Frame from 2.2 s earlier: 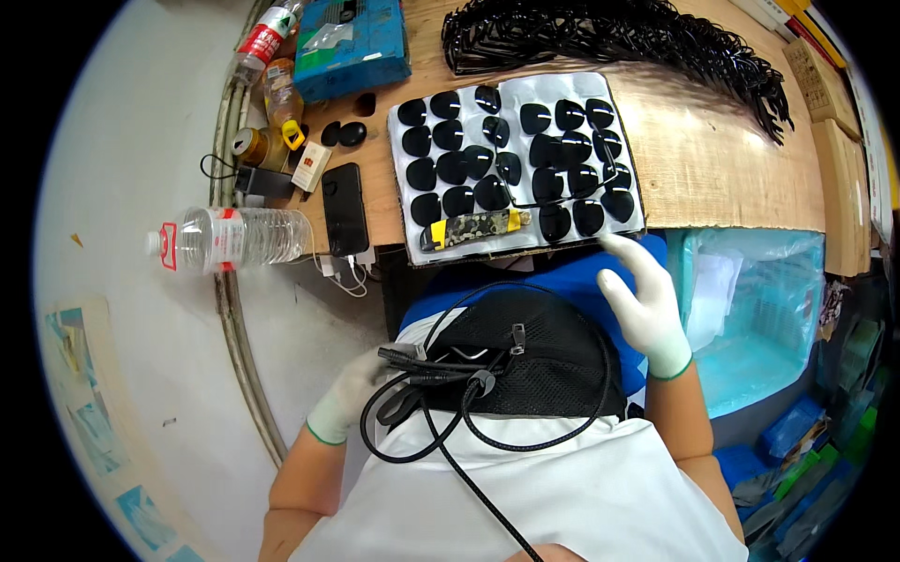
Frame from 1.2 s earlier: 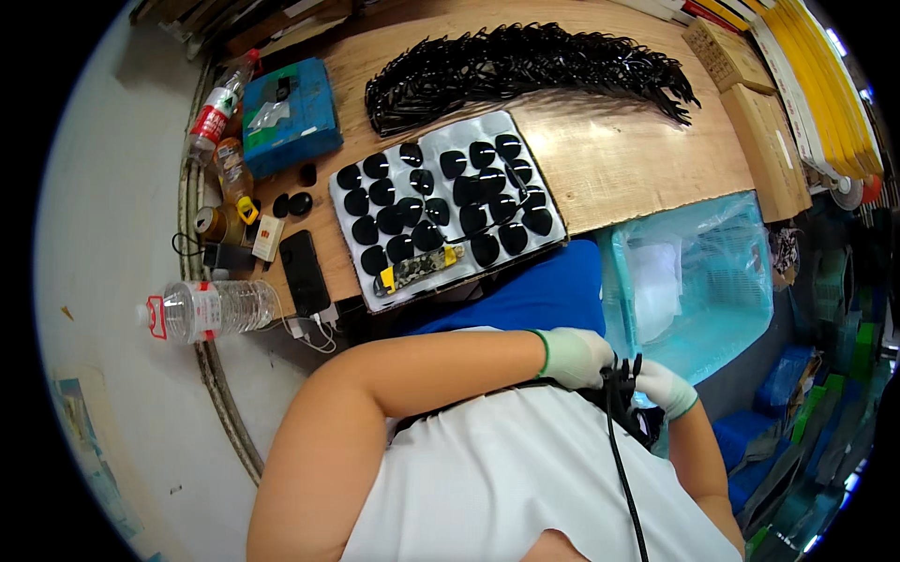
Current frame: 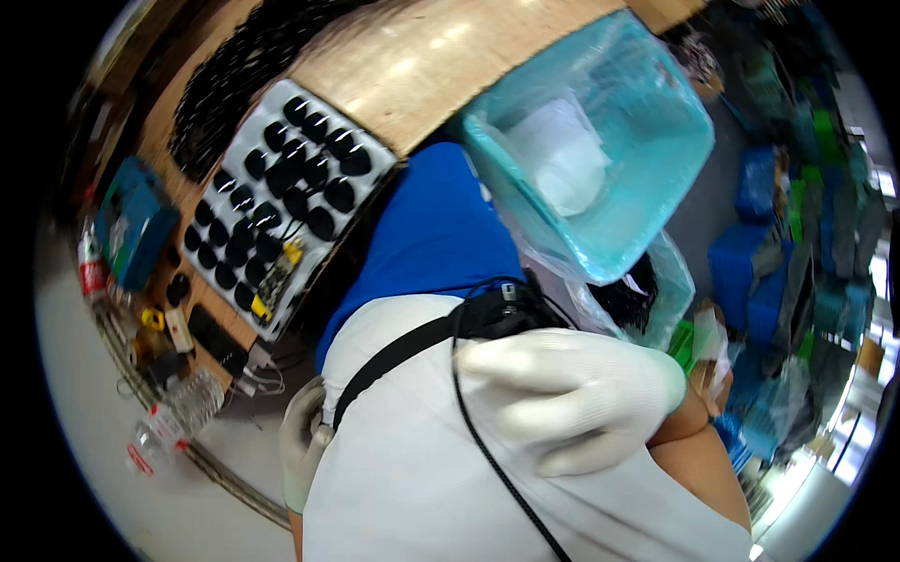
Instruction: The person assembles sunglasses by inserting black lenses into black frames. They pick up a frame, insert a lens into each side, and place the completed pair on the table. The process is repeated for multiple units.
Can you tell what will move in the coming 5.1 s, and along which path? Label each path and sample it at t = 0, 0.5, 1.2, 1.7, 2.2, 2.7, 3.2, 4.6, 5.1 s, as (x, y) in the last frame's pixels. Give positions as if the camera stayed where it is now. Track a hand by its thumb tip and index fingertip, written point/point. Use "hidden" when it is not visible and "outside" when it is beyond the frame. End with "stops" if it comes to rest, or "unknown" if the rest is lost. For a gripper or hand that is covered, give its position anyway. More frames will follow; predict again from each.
left hand: (330, 429)/(322, 392) (324, 410)/(313, 372) (327, 397)/(312, 362) (328, 408)/(310, 361) (351, 410)/(329, 355) (366, 470)/(340, 442) (379, 499)/(369, 476) (441, 360)/(439, 347) (419, 362)/(416, 347)
right hand: (538, 445)/(476, 424) (581, 398)/(571, 390) (549, 294)/(533, 269) unknown

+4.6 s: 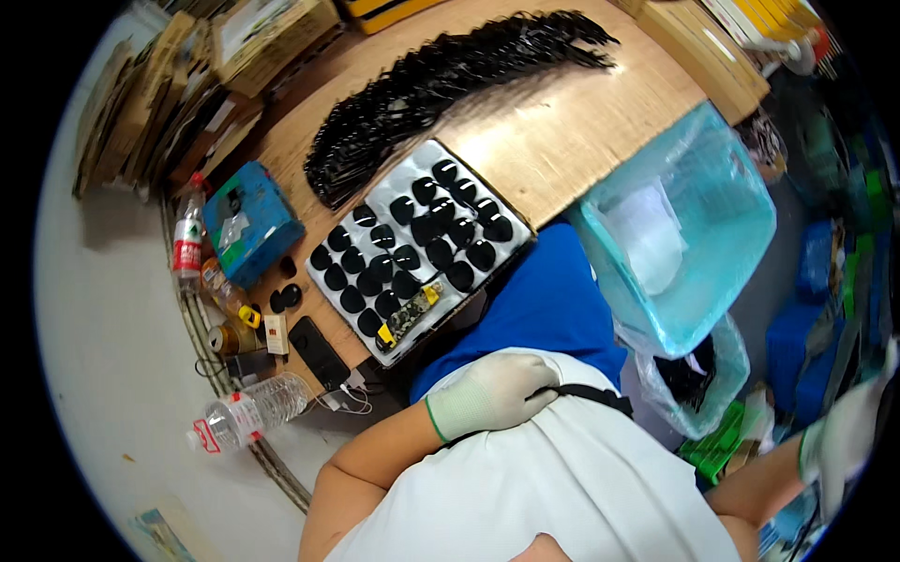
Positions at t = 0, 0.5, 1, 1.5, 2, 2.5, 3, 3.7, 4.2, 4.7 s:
left hand: (553, 398)/(551, 389) (533, 398)/(529, 388) (547, 397)/(546, 382) (442, 485)/(435, 459) (437, 467)/(435, 456) (448, 381)/(439, 389) (455, 410)/(453, 395) (416, 428)/(417, 433) (424, 446)/(414, 446) (403, 417)/(416, 443)

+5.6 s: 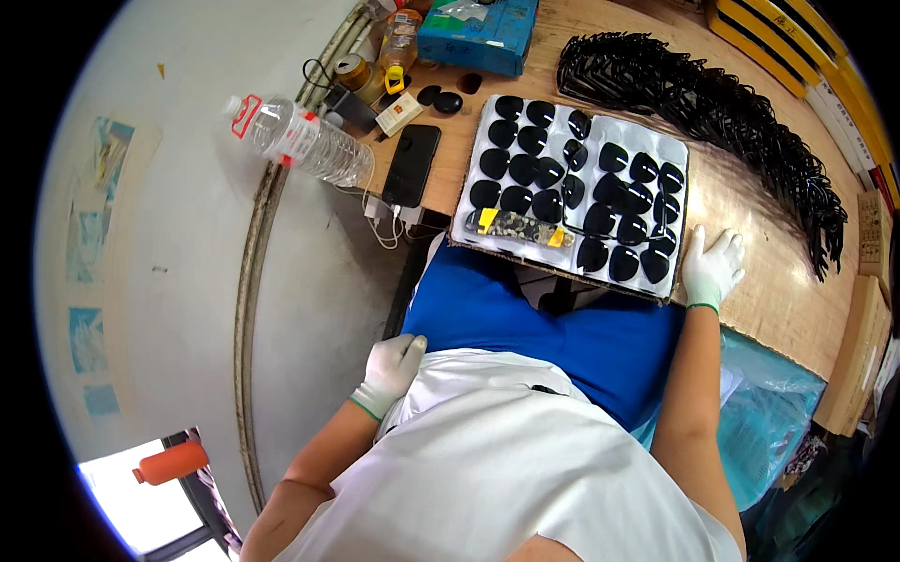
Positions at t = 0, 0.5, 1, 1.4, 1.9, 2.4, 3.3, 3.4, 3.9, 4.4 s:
left hand: (424, 340)/(414, 358) (418, 358)/(415, 360) (389, 465)/(383, 461) (381, 461)/(377, 459) (368, 450)/(370, 448) (407, 327)/(404, 316) (464, 314)/(457, 310) (452, 307)/(444, 306) (375, 336)/(372, 339) (595, 256)/(602, 232)
right hand: (699, 232)/(734, 231) (703, 239)/(732, 230) (705, 248)/(733, 236) (703, 249)/(731, 238) (701, 251)/(730, 241) (707, 266)/(727, 255) (606, 365)/(607, 362) (625, 336)/(629, 329) (659, 286)/(678, 251) (638, 307)/(658, 285)

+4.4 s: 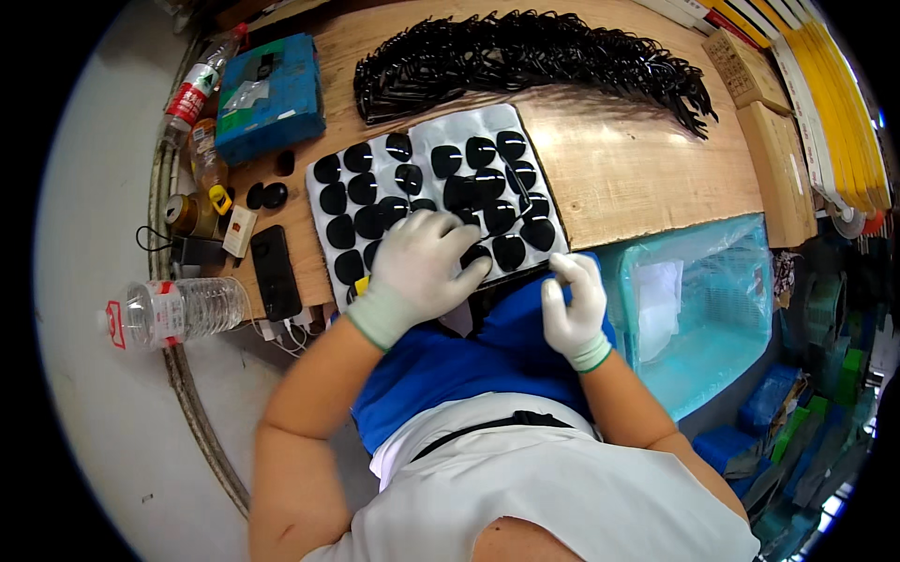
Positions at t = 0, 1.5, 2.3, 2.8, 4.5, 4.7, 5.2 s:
black sunglasses frame: (492, 223) (358, 336) (425, 323) (489, 326) (459, 344) (462, 350) (461, 333)
black sunglass lens: (472, 190) (472, 190) (479, 312) (507, 312) (467, 337) (470, 342) (468, 325)
left hand: (476, 265)/(470, 239) (373, 359)/(388, 336) (435, 339)/(433, 323) (496, 339)/(483, 326) (447, 358)/(452, 351) (453, 366)/(455, 336) (464, 358)/(456, 320)
right hand: (545, 280)/(551, 252) (518, 225)/(513, 206) (493, 317)/(491, 296) (533, 312)/(535, 287) (494, 343)/(487, 352) (488, 366)/(478, 348) (480, 350)/(478, 328)

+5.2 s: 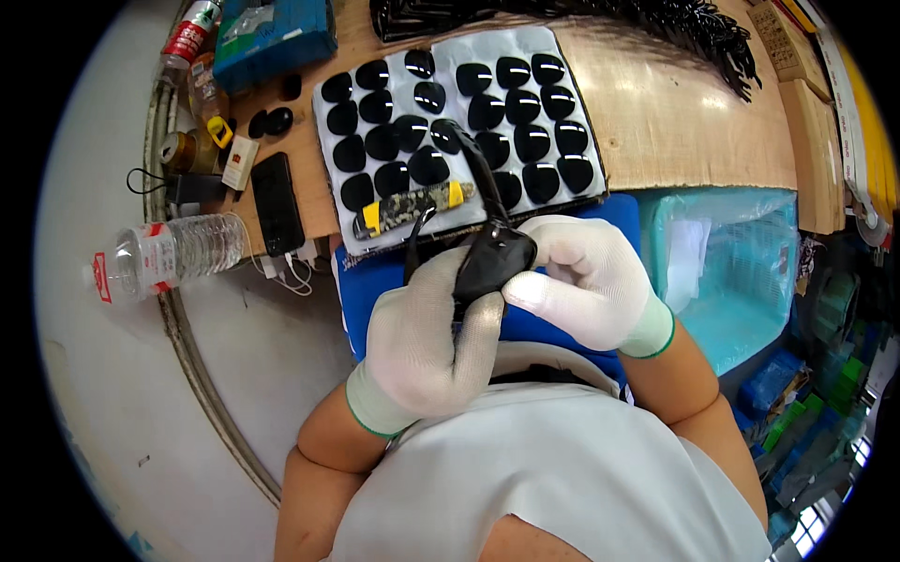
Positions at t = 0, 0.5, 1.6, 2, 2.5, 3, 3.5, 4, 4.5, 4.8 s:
black sunglasses frame: (487, 270) (574, 233) (520, 212) (505, 260) (509, 251) (519, 264) (535, 279) (587, 171) (617, 117) (621, 118)
black sunglass lens: (496, 260) (576, 240) (528, 261) hidden hidden hidden (563, 306) (602, 216) (620, 162) (627, 141)
black sunglass lens: (409, 132) (405, 135) (472, 230) (494, 245) (505, 240) (516, 254) (512, 254) (586, 155) (614, 97) (616, 98)
left hand: (488, 300)/(482, 254) (408, 139)/(384, 126) (445, 237)/(432, 224) (459, 256)/(481, 231) (483, 249)/(489, 249) (502, 289)/(502, 264) (499, 283)/(503, 265) (446, 255)/(446, 211) (342, 257)/(325, 246) (335, 256)/(326, 246)
right hand: (509, 291)/(507, 264) (595, 268)/(588, 244) (528, 239)/(514, 194) (523, 271)/(502, 278) (533, 274)/(516, 275) (536, 280)/(532, 280) (555, 321)/(519, 283) (595, 212)/(583, 152) (630, 133)/(638, 112) (608, 204)/(609, 167)

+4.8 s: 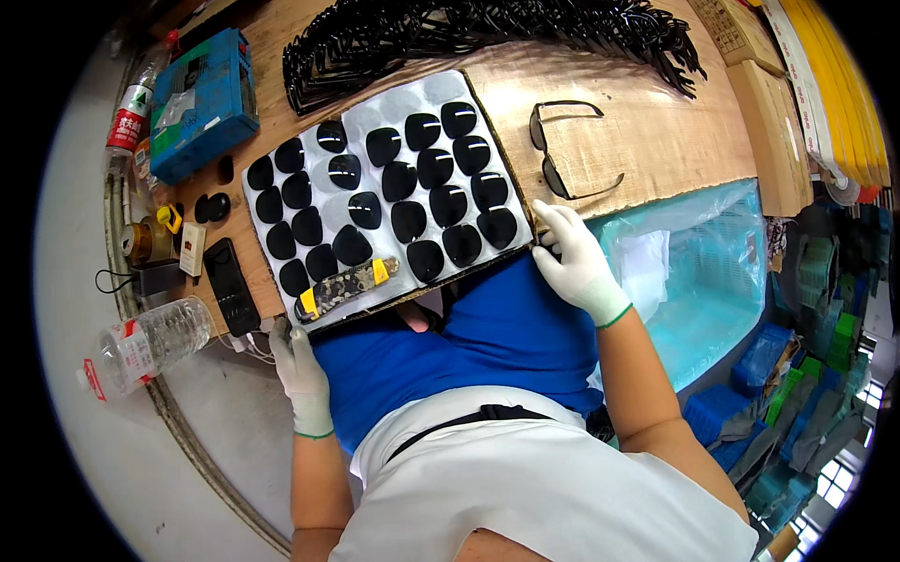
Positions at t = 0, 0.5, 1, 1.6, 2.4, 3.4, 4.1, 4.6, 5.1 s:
left hand: (290, 331)/(282, 319) (283, 332)/(288, 317) (283, 330)/(288, 318) (328, 313)/(305, 285) (524, 212)/(520, 213) (372, 383)/(368, 375) (398, 322)/(404, 315) (375, 305)/(388, 313) (341, 336)/(364, 347)
right hand: (542, 246)/(538, 207) (545, 238)/(553, 236) (544, 233)/(547, 248) (543, 237)/(548, 246) (557, 237)/(549, 249) (531, 253)/(535, 251) (546, 250)/(547, 257) (660, 267)/(682, 254) (534, 292)/(542, 265)

